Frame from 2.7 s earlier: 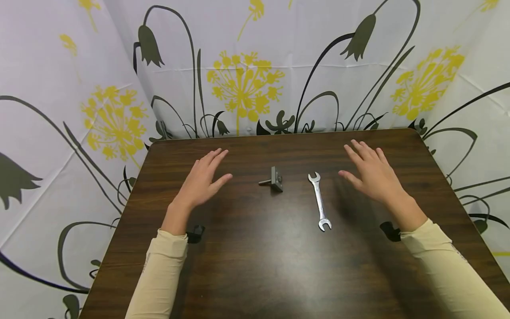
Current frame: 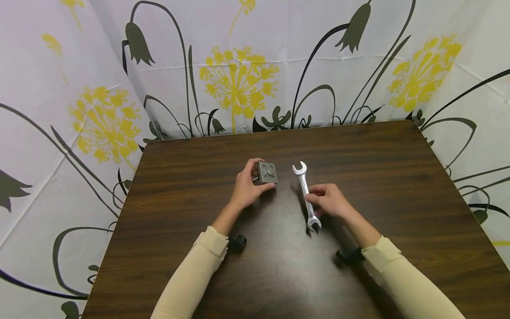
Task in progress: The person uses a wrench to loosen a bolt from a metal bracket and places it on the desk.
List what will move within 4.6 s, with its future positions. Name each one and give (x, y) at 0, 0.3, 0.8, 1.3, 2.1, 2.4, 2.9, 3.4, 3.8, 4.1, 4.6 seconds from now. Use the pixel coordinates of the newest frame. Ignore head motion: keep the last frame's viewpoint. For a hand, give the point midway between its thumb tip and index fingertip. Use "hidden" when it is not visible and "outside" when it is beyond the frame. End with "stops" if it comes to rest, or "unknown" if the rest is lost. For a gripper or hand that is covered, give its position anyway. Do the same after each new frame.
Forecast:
silver open-end wrench: (307, 197) (291, 198) (270, 206) (262, 206) (257, 201) (269, 208) (296, 202) (309, 182) (306, 165) (303, 156) (315, 176)
square metal bracket: (267, 173) (271, 171) (274, 169) (277, 170) (275, 168) (273, 169) (275, 173) (276, 174) (278, 176) (281, 179) (275, 171)
silver hex bolt: (270, 172) (273, 171) (277, 169) (279, 170) (278, 168) (275, 168) (278, 173) (279, 173) (279, 176) (283, 178) (277, 170)
left hand: (259, 173) (262, 172) (264, 171) (268, 170) (266, 169) (263, 170) (265, 174) (267, 176) (268, 177) (272, 179) (265, 173)
right hand: (294, 195) (277, 195) (255, 204) (250, 203) (245, 197) (253, 204) (281, 207) (291, 182) (291, 166) (291, 156) (295, 177)

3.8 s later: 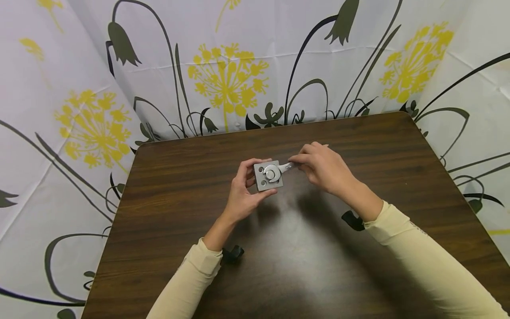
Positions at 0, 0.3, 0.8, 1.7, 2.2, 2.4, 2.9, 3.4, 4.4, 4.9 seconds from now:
silver open-end wrench: (298, 162) (294, 153) (308, 173) (247, 198) (248, 198) (255, 202) (285, 197) (294, 175) (302, 154) (263, 191)
square metal bracket: (269, 175) (272, 178) (266, 170) (265, 166) (264, 164) (263, 164) stops
silver hex bolt: (270, 175) (274, 177) (267, 170) (267, 165) (266, 163) (264, 164) stops
left hand: (260, 176) (264, 178) (257, 172) (257, 166) (256, 165) (254, 166) (253, 168) stops
right hand: (284, 164) (283, 154) (288, 175) (237, 192) (237, 193) (242, 198) (271, 200) (281, 177) (284, 159) (252, 184)

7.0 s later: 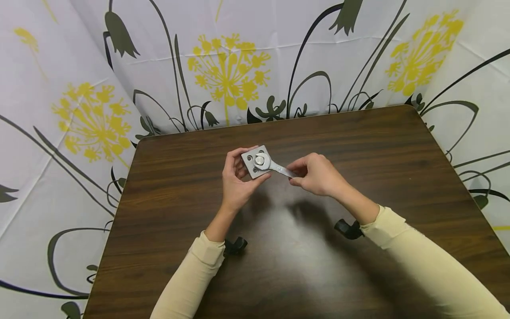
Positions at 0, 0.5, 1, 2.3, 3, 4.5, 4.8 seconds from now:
silver open-end wrench: (292, 175) (293, 151) (294, 169) (236, 190) (238, 193) (289, 187) (295, 166)
right hand: (277, 177) (280, 155) (278, 170) (226, 188) (227, 191) (273, 188) (282, 168)

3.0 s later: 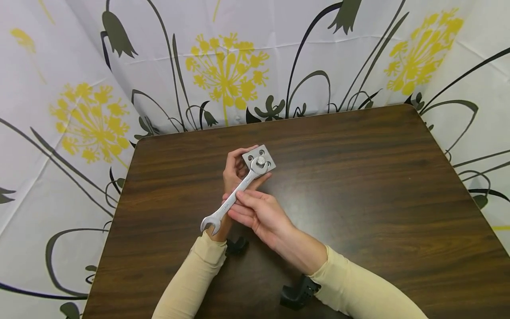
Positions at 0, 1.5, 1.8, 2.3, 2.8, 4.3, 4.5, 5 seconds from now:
silver open-end wrench: (237, 193) (288, 187) (294, 167) (289, 143) (274, 134) (244, 198) (241, 194) (236, 180)
square metal bracket: (259, 161) (259, 163) (260, 163) (261, 164) (263, 165) (261, 162) (263, 162) (269, 162)
silver hex bolt: (261, 160) (260, 161) (262, 161) (262, 162) (264, 164) (263, 161) (266, 161) (272, 161)
right hand: (225, 191) (272, 188) (280, 168) (276, 144) (263, 136) (233, 195) (233, 191) (229, 177)

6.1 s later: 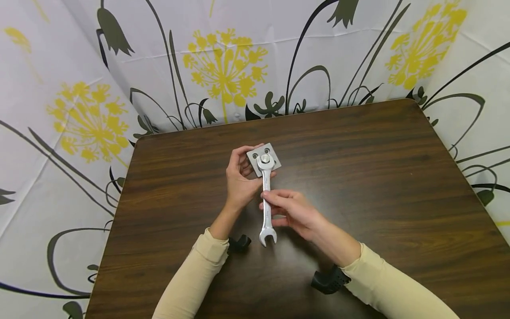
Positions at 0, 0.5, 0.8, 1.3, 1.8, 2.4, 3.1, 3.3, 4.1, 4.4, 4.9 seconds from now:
silver open-end wrench: (267, 198) (290, 188) (294, 170) (291, 147) (274, 137) (287, 133) (253, 196) (243, 194) (236, 183) (244, 191) (271, 204)
square metal bracket: (264, 159) (261, 163) (258, 162) (261, 165) (267, 171) (262, 167) (260, 161) (262, 161) (268, 161) stops
right hand: (252, 196) (275, 191) (281, 172) (279, 149) (265, 139) (277, 136) (244, 190) (236, 189) (229, 180) (235, 188) (258, 198)

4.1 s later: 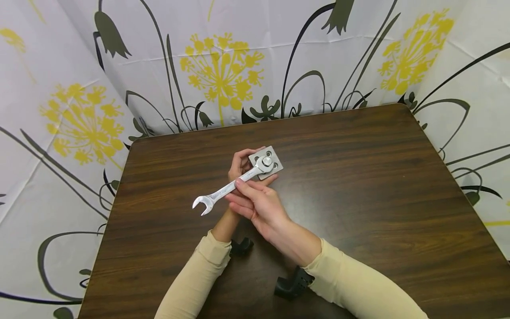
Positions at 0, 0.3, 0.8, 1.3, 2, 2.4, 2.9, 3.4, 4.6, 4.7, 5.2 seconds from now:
silver open-end wrench: (234, 184) (242, 192) (269, 204) (290, 189) (293, 155) (295, 147) (329, 181) (334, 193) stops
right hand: (227, 181) (233, 189) (255, 200) (274, 193) (281, 157) (285, 149) (315, 178) (322, 191) (313, 177) (306, 173) (254, 168)

